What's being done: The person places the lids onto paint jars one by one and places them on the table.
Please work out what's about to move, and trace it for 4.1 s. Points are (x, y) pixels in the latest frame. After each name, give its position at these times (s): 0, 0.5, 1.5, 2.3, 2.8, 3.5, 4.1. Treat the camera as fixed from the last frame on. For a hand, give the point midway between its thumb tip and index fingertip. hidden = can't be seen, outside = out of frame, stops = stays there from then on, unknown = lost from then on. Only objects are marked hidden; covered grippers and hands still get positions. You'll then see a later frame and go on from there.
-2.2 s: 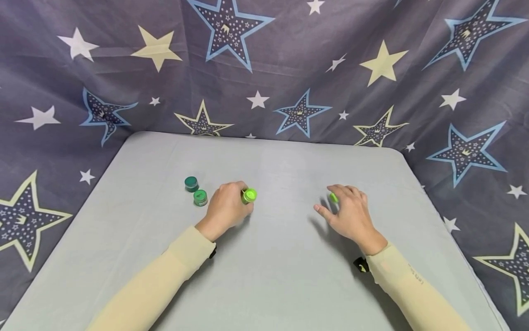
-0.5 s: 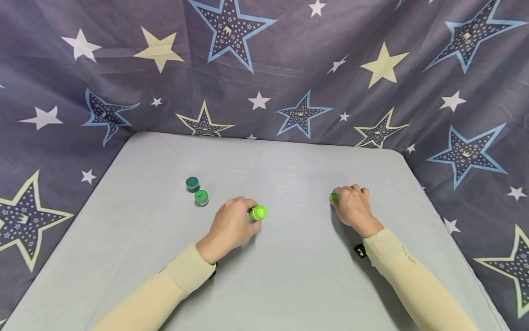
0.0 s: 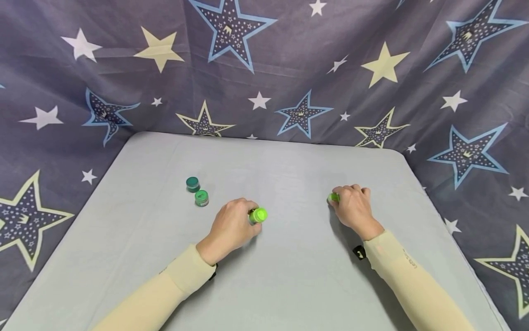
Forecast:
lime green jar lid: (334, 198) (331, 198) (314, 201) (302, 208) (294, 212) (285, 215) (278, 218)
right hand: (324, 197) (321, 198) (304, 202) (291, 209) (285, 213) (276, 215) (270, 219)

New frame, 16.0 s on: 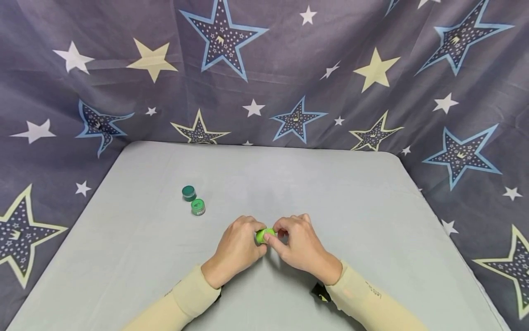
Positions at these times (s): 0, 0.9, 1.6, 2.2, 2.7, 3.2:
lime green paint jar: (261, 237) (261, 237) (261, 237) (261, 235) (251, 223) (232, 215)
lime green jar lid: (269, 233) (269, 234) (269, 234) (266, 231) (255, 220) (235, 211)
left hand: (259, 238) (259, 238) (259, 238) (258, 235) (247, 224) (230, 215)
right hand: (263, 235) (260, 237) (260, 236) (260, 231) (261, 227) (262, 224)

